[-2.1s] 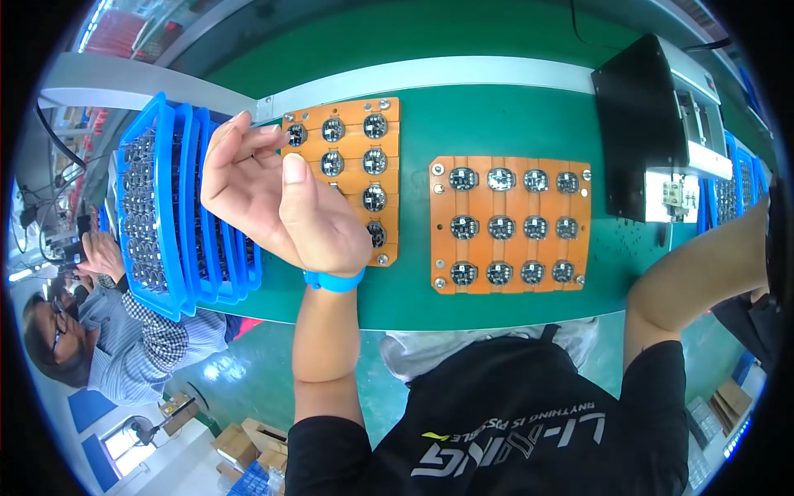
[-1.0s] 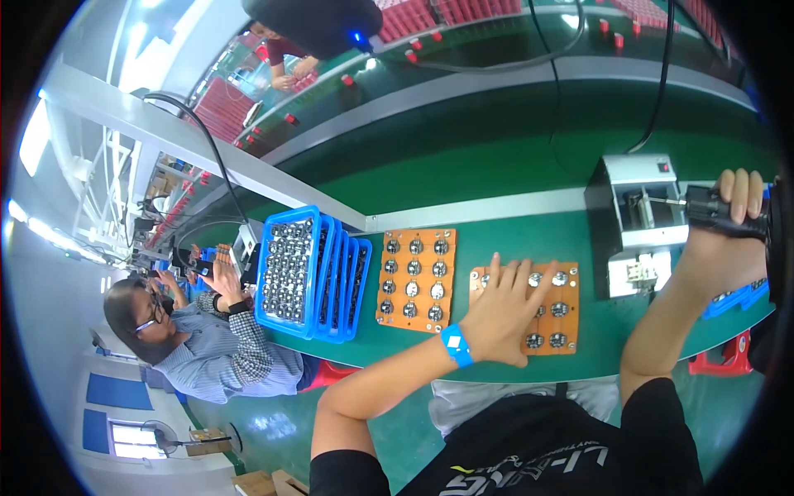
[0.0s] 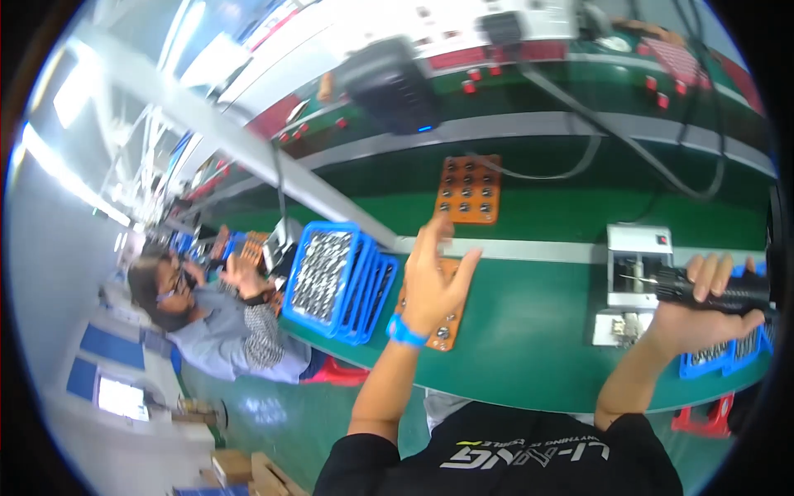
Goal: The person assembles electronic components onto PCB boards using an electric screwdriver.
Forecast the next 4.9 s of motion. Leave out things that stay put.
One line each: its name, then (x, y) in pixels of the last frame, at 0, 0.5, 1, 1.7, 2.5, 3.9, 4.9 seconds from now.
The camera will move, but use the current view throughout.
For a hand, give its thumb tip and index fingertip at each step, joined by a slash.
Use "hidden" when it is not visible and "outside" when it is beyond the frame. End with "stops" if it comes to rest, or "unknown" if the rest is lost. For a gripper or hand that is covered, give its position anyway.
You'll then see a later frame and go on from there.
blue plastic tray of round components: (321, 274) (321, 274) (320, 279) (439, 324) (526, 313) stops
black electric screwdriver: (720, 290) (698, 273) (688, 271) (729, 301) (690, 330) (621, 357) (603, 329)
left hand: (468, 247)/(439, 218) (289, 324)/(299, 328) (296, 315)/(303, 321) (362, 349)/(366, 325) (477, 305)/(466, 309) (556, 356)/(553, 350) (557, 354)/(557, 351)
right hand: (751, 313)/(740, 259) (738, 280)/(719, 240) (733, 277)/(708, 227) (762, 329)/(748, 245) (696, 366)/(693, 292) (628, 390)/(634, 319) (584, 352)/(603, 303)

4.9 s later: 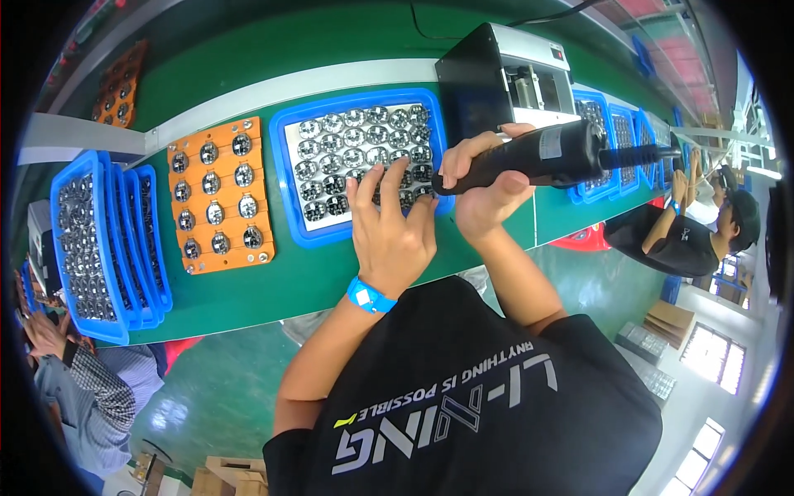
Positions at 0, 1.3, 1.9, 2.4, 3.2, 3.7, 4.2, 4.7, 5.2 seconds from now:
black electric screwdriver: (527, 159) (631, 182) (573, 187) (533, 173) (561, 164) (637, 179) (624, 159) (520, 183) (508, 185)
left hand: (428, 205)/(426, 200) (422, 216)/(417, 200) (418, 224)/(416, 197) (425, 221)/(415, 197) (421, 212)/(412, 192) (400, 208)/(403, 206) (403, 208)/(404, 204) stops
right hand: (523, 197)/(501, 124) (664, 220)/(634, 134) (616, 233)/(563, 127) (563, 206)/(510, 124) (601, 200)/(554, 104) (665, 216)/(640, 133) (649, 192)/(613, 123) (554, 223)/(506, 131) (531, 228)/(492, 138)

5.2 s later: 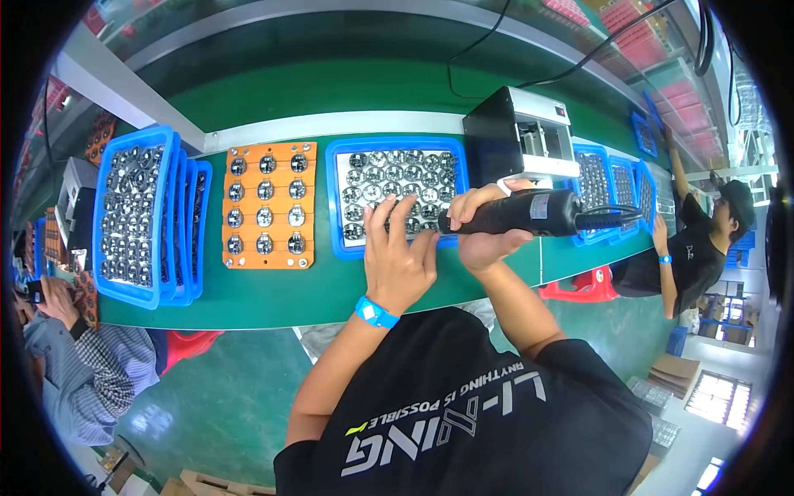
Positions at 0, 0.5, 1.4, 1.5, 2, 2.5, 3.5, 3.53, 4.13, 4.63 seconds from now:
black electric screwdriver: (517, 213) (495, 179) (614, 193) (608, 196) (619, 200) (609, 213) (504, 199) (501, 198) (618, 214) (616, 195)
left hand: (433, 238)/(430, 235) (432, 236)/(429, 235) (430, 242)/(426, 231) (432, 248)/(424, 230) (428, 252)/(421, 229) (426, 251)/(423, 225) (424, 239)/(421, 227) (421, 238)/(420, 225) (420, 253)/(416, 237) (418, 253)/(416, 244)
right hand: (535, 245)/(506, 178) (492, 209)/(467, 159) (631, 216)/(603, 165) (633, 222)/(601, 171) (637, 226)/(613, 170) (648, 239)/(611, 175) (513, 228)/(483, 169) (507, 227)/(478, 169) (652, 249)/(622, 167) (645, 219)/(610, 161)

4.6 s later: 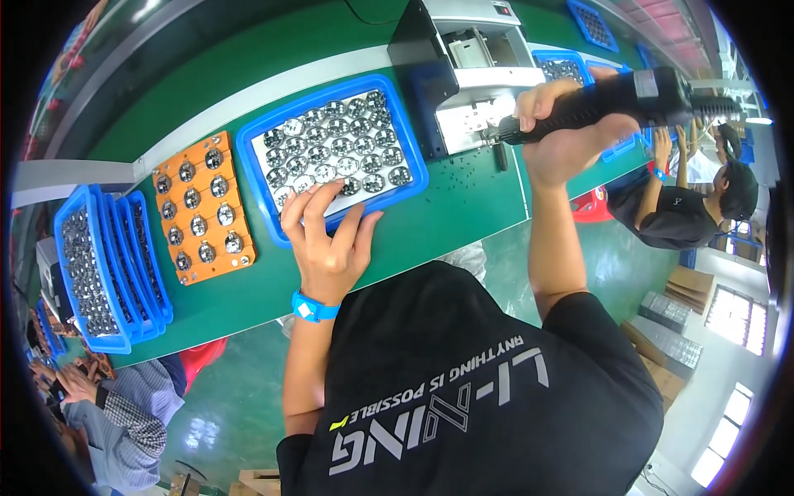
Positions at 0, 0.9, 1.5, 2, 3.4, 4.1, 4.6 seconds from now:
black electric screwdriver: (599, 105) (440, 138) (383, 110) (632, 138) (418, 126) (373, 117) (610, 120)
left hand: (368, 216)/(360, 208) (355, 199)/(348, 194) (354, 200)/(349, 194) (352, 197)/(348, 195) (358, 223)/(344, 188) (344, 198)/(338, 189) (328, 208)/(305, 187)
right hand: (646, 137)/(584, 62) (487, 174)/(414, 82) (371, 158)/(349, 98) (687, 194)/(631, 67) (448, 152)/(385, 84) (356, 173)/(331, 98) (654, 152)/(603, 69)

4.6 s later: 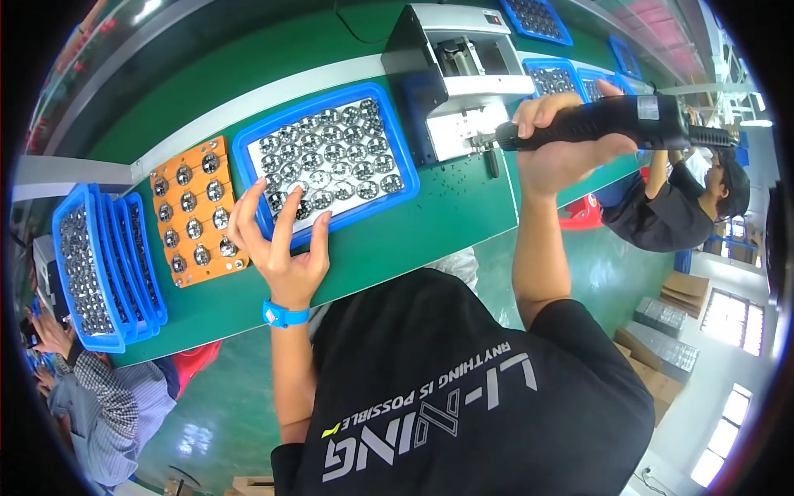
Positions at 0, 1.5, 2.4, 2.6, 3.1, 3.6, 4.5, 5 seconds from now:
black electric screwdriver: (598, 125) (349, 125) (594, 122) (587, 120) (467, 137) (368, 142) (418, 122) (590, 118)
left hand: (321, 214)/(299, 192) (324, 209)/(320, 203) (330, 219)/(315, 204) (329, 220)/(314, 205) (331, 217)/(316, 203) (333, 217)/(316, 203) (321, 211)/(314, 202) (298, 217)/(289, 201)
right hand: (641, 155)/(592, 75) (338, 177)/(324, 109) (631, 152)/(580, 80) (632, 147)/(574, 81) (547, 170)/(436, 62) (385, 174)/(343, 102) (415, 185)/(381, 65) (625, 145)/(578, 76)

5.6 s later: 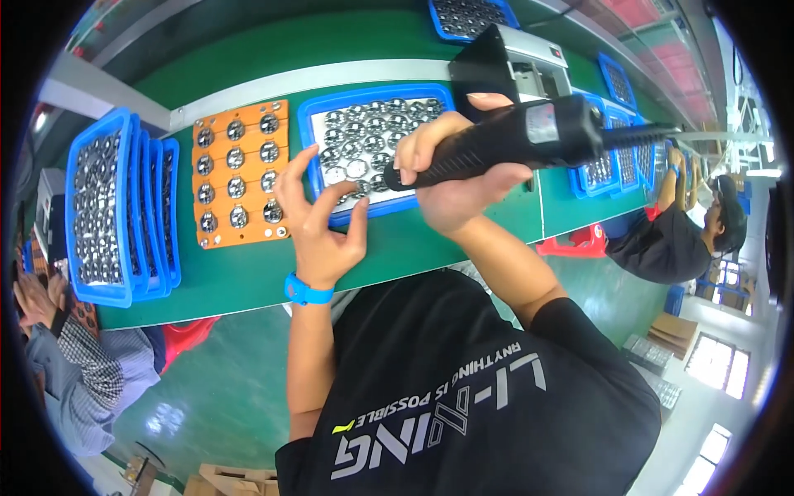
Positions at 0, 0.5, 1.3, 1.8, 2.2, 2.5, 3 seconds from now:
black electric screwdriver: (502, 144) (441, 150) (628, 173) (629, 145) (545, 145) (450, 133) (426, 141)
right hand: (549, 191)/(473, 84) (460, 193)/(416, 100) (660, 217)/(626, 115) (648, 166)/(616, 112) (592, 184)/(521, 90) (466, 163)/(414, 97) (415, 185)/(387, 113)

